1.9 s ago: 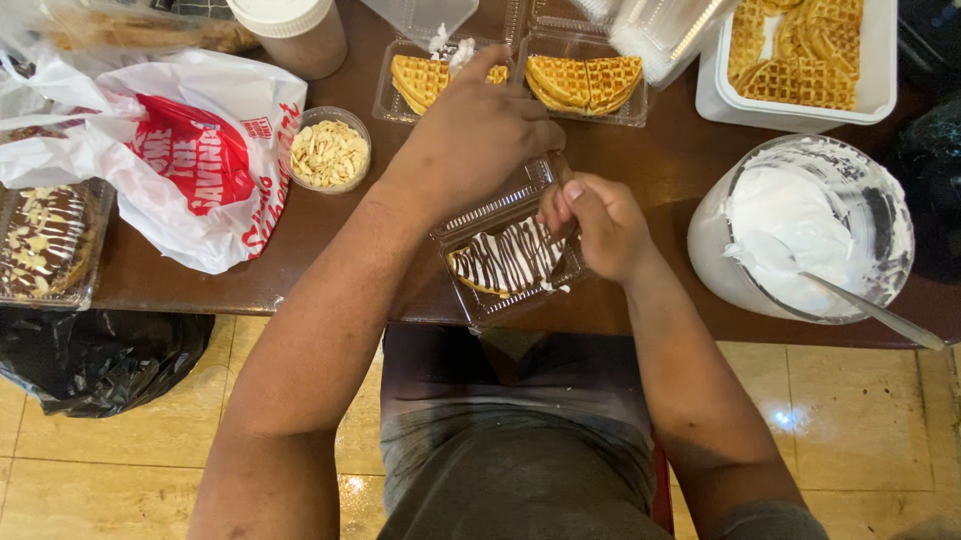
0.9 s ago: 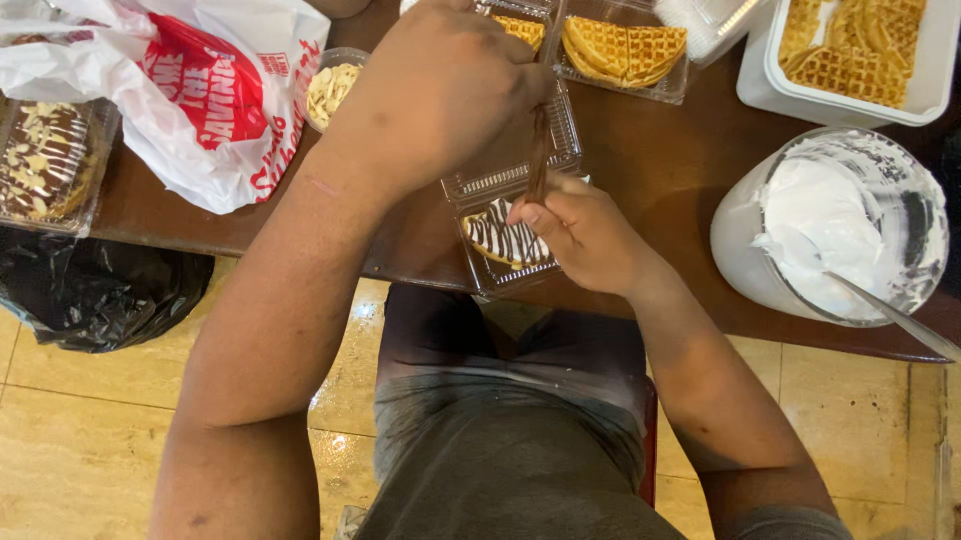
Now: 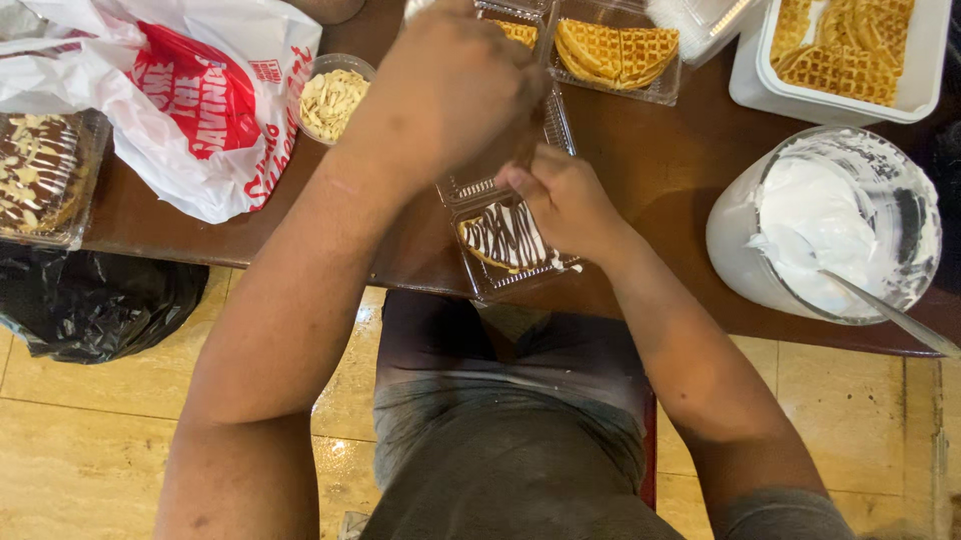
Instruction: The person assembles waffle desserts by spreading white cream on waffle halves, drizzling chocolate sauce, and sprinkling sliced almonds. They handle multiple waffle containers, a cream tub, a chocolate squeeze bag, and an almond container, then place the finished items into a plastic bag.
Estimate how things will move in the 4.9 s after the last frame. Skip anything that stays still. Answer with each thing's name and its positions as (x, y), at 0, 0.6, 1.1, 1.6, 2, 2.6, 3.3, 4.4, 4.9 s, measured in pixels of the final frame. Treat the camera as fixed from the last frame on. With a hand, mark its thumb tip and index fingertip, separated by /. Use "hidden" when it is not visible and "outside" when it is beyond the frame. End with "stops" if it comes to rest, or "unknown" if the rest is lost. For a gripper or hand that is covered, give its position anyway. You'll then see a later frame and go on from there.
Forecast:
chocolate squeeze bag: (527, 144) (547, 131) (568, 124) (600, 124) (606, 139) (601, 149) (362, 73) (179, 93) (179, 93)
left hand: (514, 100)/(505, 93) (539, 105)/(530, 90) (563, 68)/(555, 68) (597, 77)/(590, 79) (595, 96)/(589, 96) (587, 110)/(586, 107) (254, 7)/(255, 2) (376, 171)/(382, 154) (410, 217)/(416, 198)
right hand: (509, 178)/(503, 183) (529, 165)/(525, 171) (549, 150)/(548, 158) (579, 149)/(578, 159) (587, 169)/(581, 173) (591, 173)/(584, 174) (613, 247)/(631, 205) (605, 298)/(611, 269) (612, 271)/(621, 245)

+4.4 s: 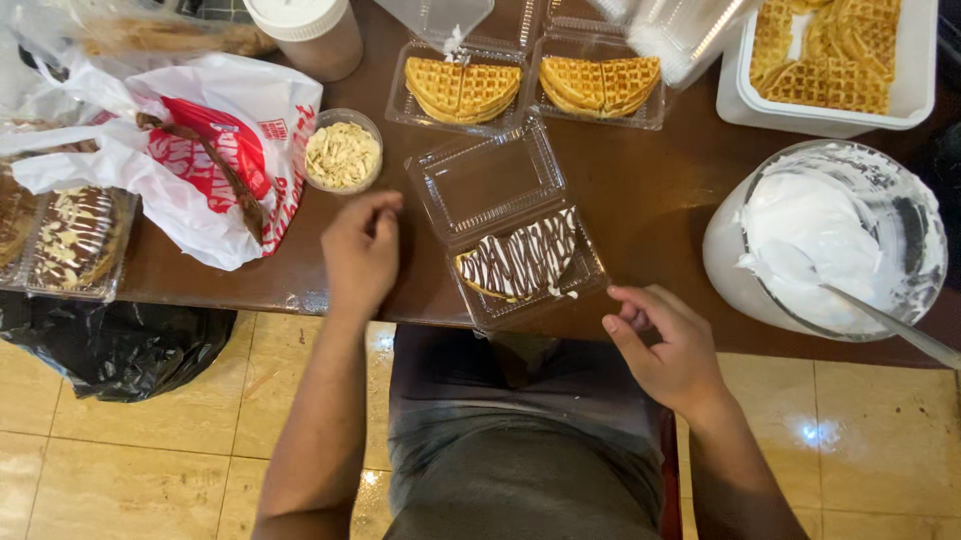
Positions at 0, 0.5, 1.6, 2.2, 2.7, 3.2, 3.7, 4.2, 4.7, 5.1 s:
small clear cup of sliced almonds: (339, 152) (339, 152) (337, 171) (408, 282) (436, 263) (387, 250) (353, 246) stops
left hand: (386, 210)/(390, 194) (419, 250)/(423, 232) (303, 181)/(305, 204) (387, 262)/(393, 286) (412, 236)/(417, 257) (348, 242)/(358, 261) (315, 242)/(326, 268) (309, 241)/(322, 266) stops
right hand: (608, 321)/(612, 292) (618, 294)/(626, 267) (582, 292)/(583, 270) (434, 319)/(410, 263) (462, 251)/(441, 238) (498, 237)/(491, 225) (510, 255)/(492, 252) (561, 223)/(540, 226) (521, 237)/(508, 242) (537, 230)/(514, 229)

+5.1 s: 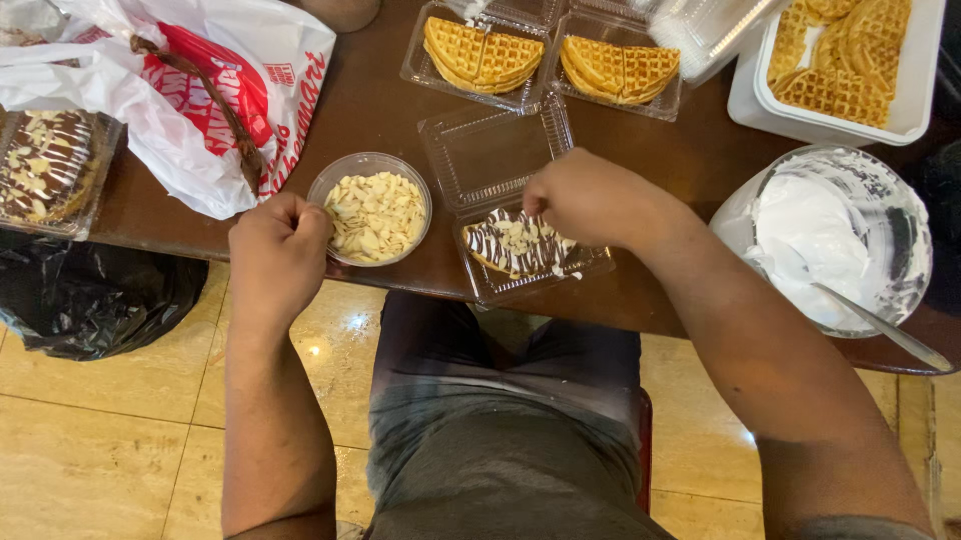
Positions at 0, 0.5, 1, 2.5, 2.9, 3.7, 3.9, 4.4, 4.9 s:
small clear cup of sliced almonds: (371, 210) (462, 226) (454, 216) (464, 217) (478, 218) (454, 206) (449, 211) (363, 165) (364, 153)
clear clamshell with chocolate-drizzled waffle: (524, 240) (524, 240) (524, 240) (524, 240) (524, 240) (524, 240) (524, 240) (534, 240) (544, 240)
left hand: (314, 206)/(324, 231) (419, 213)/(423, 227) (403, 205)/(409, 226) (414, 208)/(418, 228) (432, 205)/(432, 222) (405, 197)/(407, 220) (398, 203)/(401, 227) (321, 179)/(327, 199) (474, 276)/(453, 236)
right hand: (552, 214)/(528, 211) (494, 256)/(472, 229) (558, 212)/(547, 207) (511, 220)/(501, 202) (529, 232)/(525, 211) (561, 198)/(558, 188) (493, 208)/(492, 200) (595, 106)/(579, 137) (611, 258)/(600, 232)

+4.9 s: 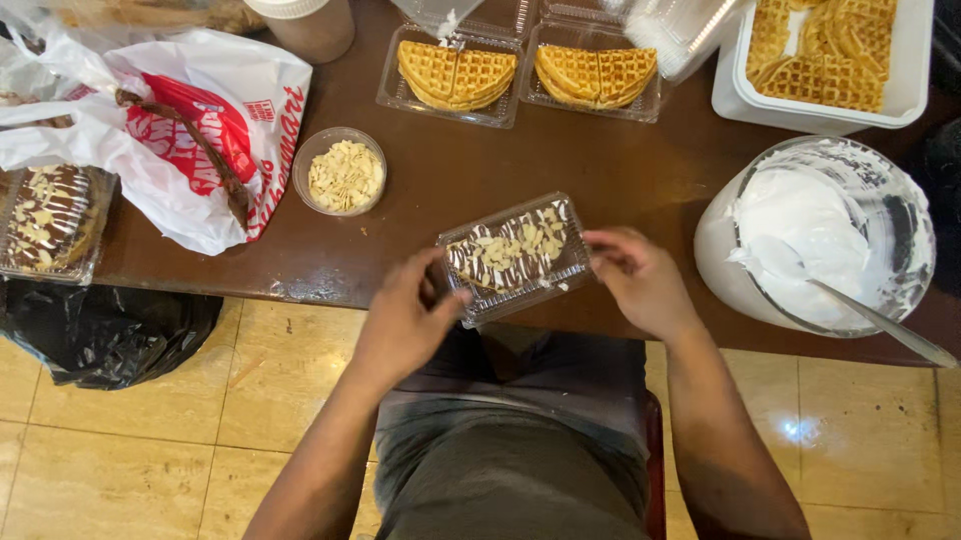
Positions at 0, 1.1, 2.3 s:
clear clamshell with chocolate-drizzled waffle: (514, 256) (476, 305) outside
left hand: (457, 290)/(435, 251) (440, 355)/(422, 310) (61, 258)/(21, 261)
right hand: (598, 264)/(585, 238) (574, 304)/(565, 285) (482, 300)/(474, 267)

